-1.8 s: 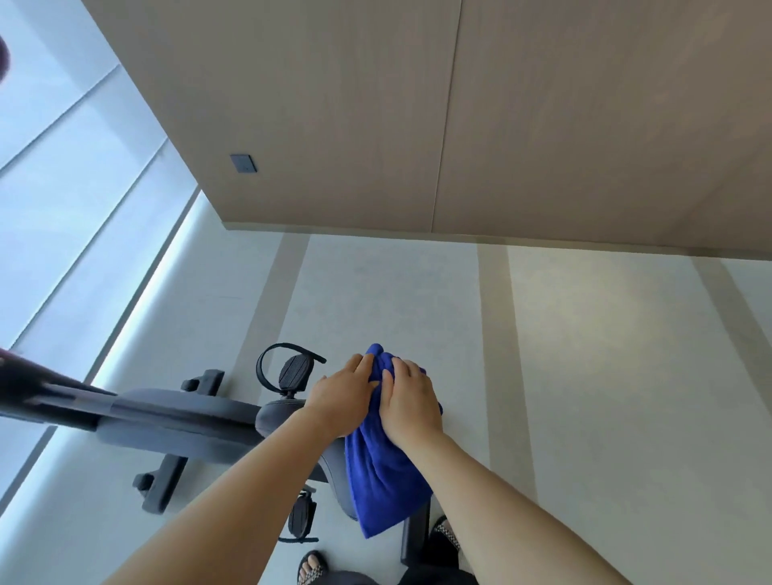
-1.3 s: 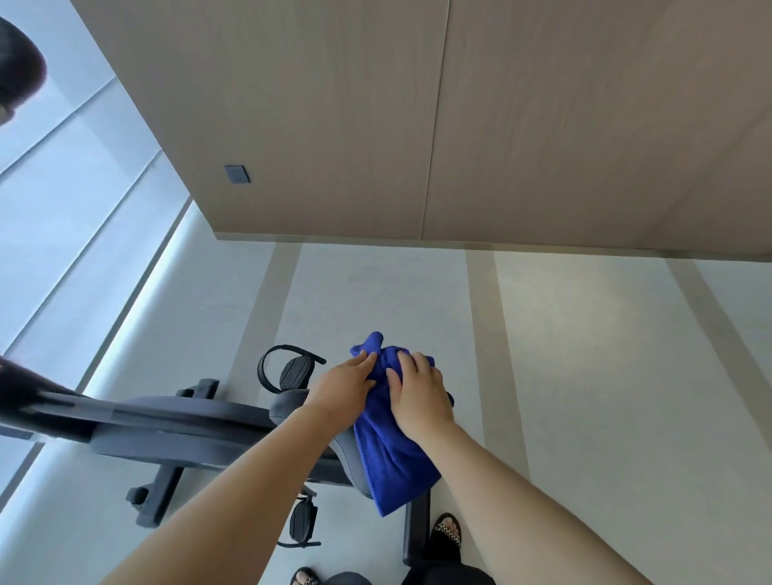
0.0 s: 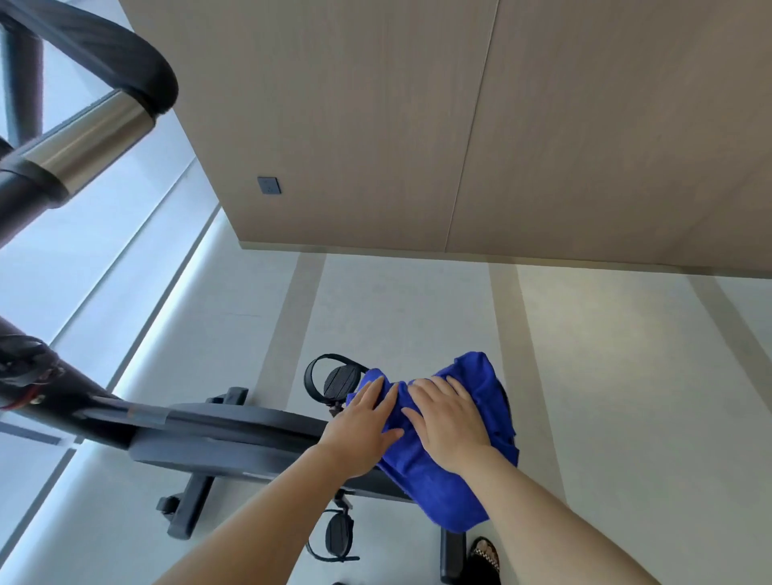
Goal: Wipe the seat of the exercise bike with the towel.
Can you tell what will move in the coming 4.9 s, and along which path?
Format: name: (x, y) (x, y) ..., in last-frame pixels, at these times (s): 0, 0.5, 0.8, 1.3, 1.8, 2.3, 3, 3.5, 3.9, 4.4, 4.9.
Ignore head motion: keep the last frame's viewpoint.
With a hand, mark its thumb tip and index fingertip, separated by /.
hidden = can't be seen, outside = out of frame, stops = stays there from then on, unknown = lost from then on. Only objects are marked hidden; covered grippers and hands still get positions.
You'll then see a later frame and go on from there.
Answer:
blue towel: (442, 437) (478, 429) (483, 429) (475, 431) (467, 441) (473, 443) (482, 435) (458, 436) (458, 427) stops
left hand: (403, 425)/(397, 377) (467, 386)/(452, 351) (470, 376)/(458, 354) (467, 397)/(460, 356) (451, 471)/(476, 435) (453, 499)/(489, 435) (466, 448)/(485, 413) (387, 436)/(388, 379) (400, 434)/(393, 397) (466, 373)/(452, 345) (465, 358)/(460, 339)
right hand: (404, 406)/(407, 392) (464, 368)/(459, 361) (468, 362)/(463, 361) (478, 380)/(485, 362) (469, 466)/(509, 436) (434, 498)/(510, 441) (486, 453)/(495, 407) (401, 439)/(433, 380) (401, 411)/(417, 378) (459, 371)/(473, 357) (464, 360)/(470, 361)

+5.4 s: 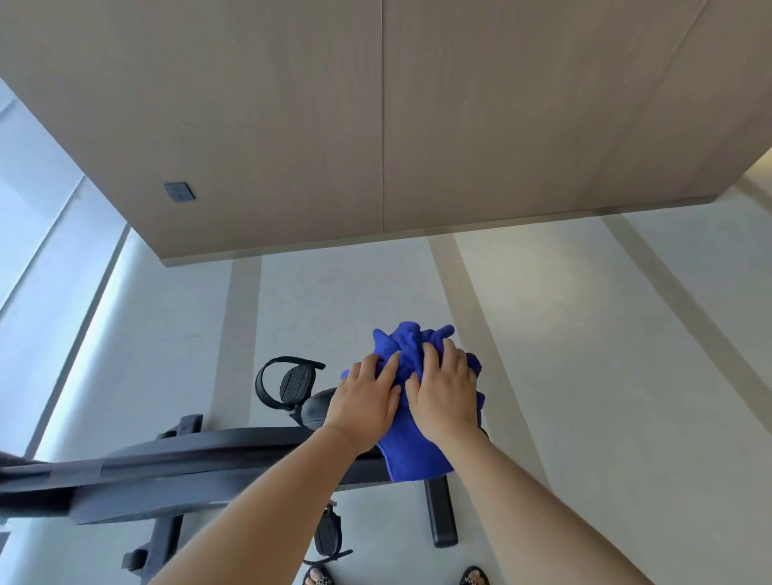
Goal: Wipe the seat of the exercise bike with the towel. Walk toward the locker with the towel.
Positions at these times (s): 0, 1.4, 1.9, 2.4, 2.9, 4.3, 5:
blue towel: (414, 402) (406, 416) (680, 540) outside outside outside outside
left hand: (398, 383)/(395, 350) (428, 439)/(420, 400) (668, 514)/(680, 514) outside outside outside outside
right hand: (415, 372)/(427, 348) (438, 446)/(443, 422) (683, 533)/(703, 524) outside outside outside outside

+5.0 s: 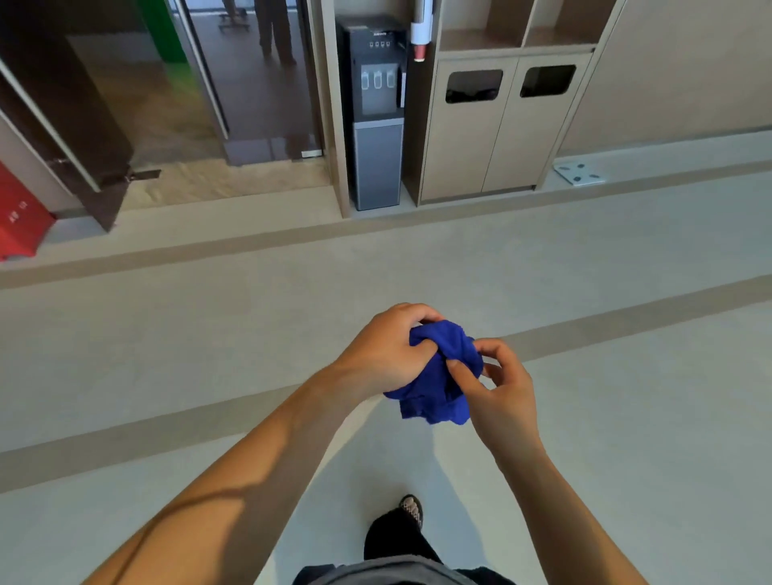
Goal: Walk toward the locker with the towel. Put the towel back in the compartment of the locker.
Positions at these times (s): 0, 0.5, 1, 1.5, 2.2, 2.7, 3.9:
blue towel: (435, 370) (479, 189) (530, 85) (571, 49) (575, 24) (548, 19) (491, 38)
left hand: (433, 335)/(451, 323) (475, 168)/(486, 161) (531, 73)/(529, 66) (575, 44)/(575, 32) (580, 14)/(570, 15) (559, 12)/(550, 6) (490, 40)/(488, 30)
right hand: (452, 363)/(459, 355) (489, 181)/(493, 173) (532, 91)/(547, 74) (578, 54)/(573, 42) (585, 24)/(580, 13) (546, 25)/(545, 17) (493, 39)/(492, 33)

